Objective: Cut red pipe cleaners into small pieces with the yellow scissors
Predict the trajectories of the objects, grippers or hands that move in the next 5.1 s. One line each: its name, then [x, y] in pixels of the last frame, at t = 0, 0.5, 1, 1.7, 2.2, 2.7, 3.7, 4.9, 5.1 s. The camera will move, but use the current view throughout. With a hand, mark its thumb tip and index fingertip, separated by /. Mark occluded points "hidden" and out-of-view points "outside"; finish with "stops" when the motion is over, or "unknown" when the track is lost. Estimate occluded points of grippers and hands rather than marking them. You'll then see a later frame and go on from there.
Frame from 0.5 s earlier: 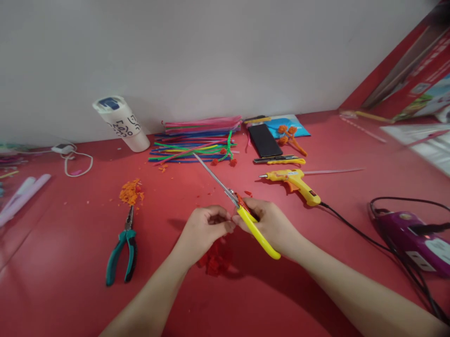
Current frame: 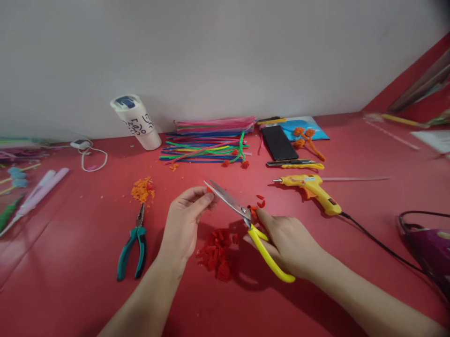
yellow-handled scissors: [250, 225] [249, 228] [249, 228] [248, 227] [264, 200] [264, 199] [247, 226] stops
small red pipe cleaner piece: [210, 189] [206, 188] [204, 186] [203, 186] [243, 214] [249, 224] [204, 187] stops
left hand: [212, 195]/[212, 192] [211, 193]/[210, 191] [210, 193]/[210, 190] [209, 193]/[209, 189] [241, 216]/[243, 220] [250, 226]/[251, 227] [206, 195]/[206, 194] [206, 193]/[205, 195] [210, 194]/[209, 195]
right hand: [248, 232]/[257, 227] [248, 233]/[256, 228] [248, 233]/[257, 228] [248, 232]/[259, 229] [249, 215]/[249, 217] [248, 216]/[254, 221] [248, 233]/[256, 227] [246, 232]/[259, 231] [246, 230]/[259, 232]

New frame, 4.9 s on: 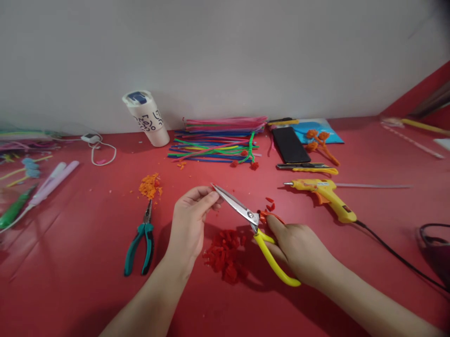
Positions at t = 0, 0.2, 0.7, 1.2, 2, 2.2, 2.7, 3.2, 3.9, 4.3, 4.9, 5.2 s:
yellow-handled scissors: [257, 229] [259, 227] [282, 202] [266, 215] [258, 230] [258, 230] [258, 230] [261, 224] [285, 206] [280, 205] [256, 230] [254, 229]
small red pipe cleaner piece: [214, 187] [217, 188] [261, 224] [240, 204] [217, 187] [216, 187] [215, 186] [220, 189] [262, 227] [248, 209] [216, 186] [215, 186]
left hand: [218, 193]/[216, 195] [221, 194]/[220, 195] [263, 226]/[263, 230] [244, 210]/[240, 209] [219, 194]/[221, 193] [220, 194]/[221, 194] [220, 194]/[220, 194] [223, 195]/[223, 196] [263, 228]/[266, 230] [252, 216]/[250, 217] [218, 195]/[218, 194] [216, 194]/[217, 193]
right hand: [256, 235]/[268, 235] [256, 233]/[269, 236] [261, 219]/[262, 222] [262, 229]/[271, 227] [257, 237]/[266, 227] [258, 236]/[267, 229] [255, 237]/[267, 232] [257, 232]/[268, 236] [263, 221]/[268, 227] [265, 222]/[270, 225] [256, 237]/[265, 227] [253, 237]/[264, 229]

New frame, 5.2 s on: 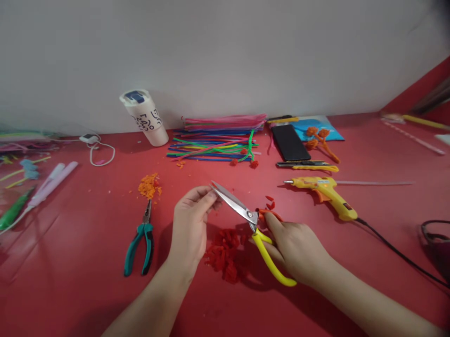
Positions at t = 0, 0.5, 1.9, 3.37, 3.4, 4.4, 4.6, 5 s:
yellow-handled scissors: [255, 228] [254, 229] [270, 190] [267, 212] [269, 210] [259, 224] [258, 227] [258, 229]
small red pipe cleaner piece: hidden hidden hidden [257, 226] [257, 226] [221, 188] [219, 186] [217, 186]
left hand: [215, 193]/[216, 192] [215, 193]/[216, 192] [227, 205]/[229, 209] [250, 235]/[256, 228] [251, 233]/[256, 230] [224, 194]/[224, 195] [222, 193]/[223, 193] [221, 192]/[222, 192]
right hand: [253, 236]/[264, 227] [253, 236]/[266, 231] [282, 202]/[287, 208] [262, 231]/[266, 232] [263, 230]/[267, 231] [259, 230]/[268, 225] [257, 233]/[266, 227] [256, 238]/[267, 228]

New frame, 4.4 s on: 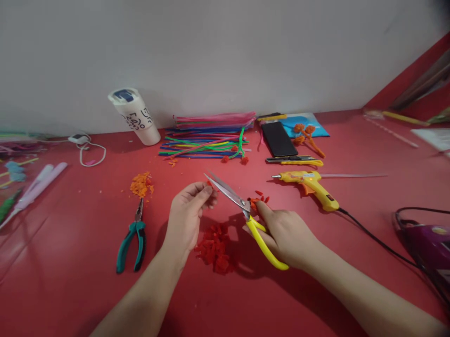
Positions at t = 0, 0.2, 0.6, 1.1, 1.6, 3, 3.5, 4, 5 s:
yellow-handled scissors: [248, 217] [247, 220] [247, 222] [246, 222] [246, 222] [254, 206] [246, 222] stops
small red pipe cleaner piece: [209, 183] [207, 182] [205, 181] [204, 180] [203, 180] [227, 196] [204, 181] [202, 180] [200, 181]
left hand: [212, 189]/[212, 190] [210, 187]/[211, 188] [209, 187]/[210, 187] [208, 186]/[210, 187] [207, 186]/[209, 186] [232, 202]/[230, 202] [206, 187]/[207, 185] [205, 187]/[207, 184] [201, 187]/[205, 187]

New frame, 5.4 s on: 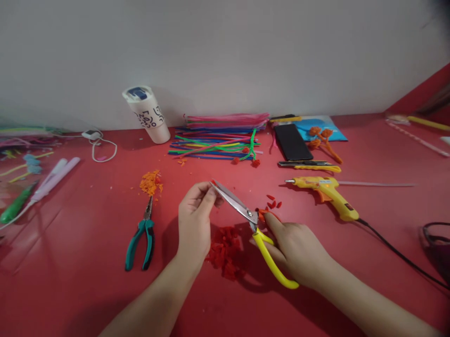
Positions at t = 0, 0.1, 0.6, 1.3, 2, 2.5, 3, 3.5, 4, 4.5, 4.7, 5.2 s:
yellow-handled scissors: [255, 228] [255, 228] [254, 229] [255, 228] [289, 198] [272, 204] [268, 216] [257, 226] [257, 227] [257, 227] [257, 226] [284, 199]
small red pipe cleaner piece: [214, 183] [213, 182] [213, 183] [213, 182] [266, 224] [259, 223] [228, 190] [218, 185] [217, 185] [216, 184] [216, 183] [256, 212]
left hand: [215, 189]/[219, 188] [215, 190]/[219, 187] [216, 190]/[220, 189] [215, 190]/[219, 189] [267, 228]/[267, 232] [259, 227]/[261, 232] [232, 197]/[229, 194] [221, 192]/[222, 190] [220, 193]/[220, 188] [221, 192]/[221, 186] [221, 191]/[221, 187] [256, 217]/[260, 219]
right hand: [253, 236]/[265, 232] [253, 236]/[265, 231] [253, 236]/[266, 232] [254, 234]/[267, 236] [267, 217]/[268, 219] [266, 225]/[271, 226] [262, 230]/[272, 226] [255, 234]/[265, 226] [256, 233]/[266, 229] [257, 233]/[266, 231] [258, 231]/[268, 231] [261, 214]/[263, 215]

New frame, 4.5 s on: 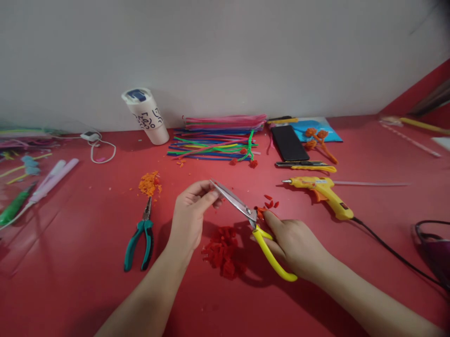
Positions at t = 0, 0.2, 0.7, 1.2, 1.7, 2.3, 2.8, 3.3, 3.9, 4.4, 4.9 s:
yellow-handled scissors: [255, 227] [254, 226] [279, 199] [274, 203] [259, 226] [257, 230] [257, 230] [264, 216] [275, 195] stops
small red pipe cleaner piece: [214, 184] [213, 183] [252, 211] [255, 222] [217, 187] [214, 186] [213, 186] [227, 193] [243, 210] [257, 224] [258, 222]
left hand: [218, 192]/[218, 186] [218, 191]/[218, 187] [253, 216]/[257, 219] [258, 224]/[255, 221] [220, 194]/[221, 192] [218, 195]/[219, 192] [218, 194]/[218, 192] [230, 198]/[229, 198] [255, 230]/[257, 232] [256, 224]/[258, 229] [259, 226]/[257, 229]
right hand: [254, 232]/[263, 230] [255, 230]/[265, 230] [257, 214]/[259, 215] [258, 218]/[263, 221] [258, 234]/[267, 230] [257, 236]/[266, 234] [256, 236]/[267, 236] [257, 227]/[271, 234] [259, 212]/[269, 219] [260, 218]/[261, 221] [260, 216]/[267, 221]

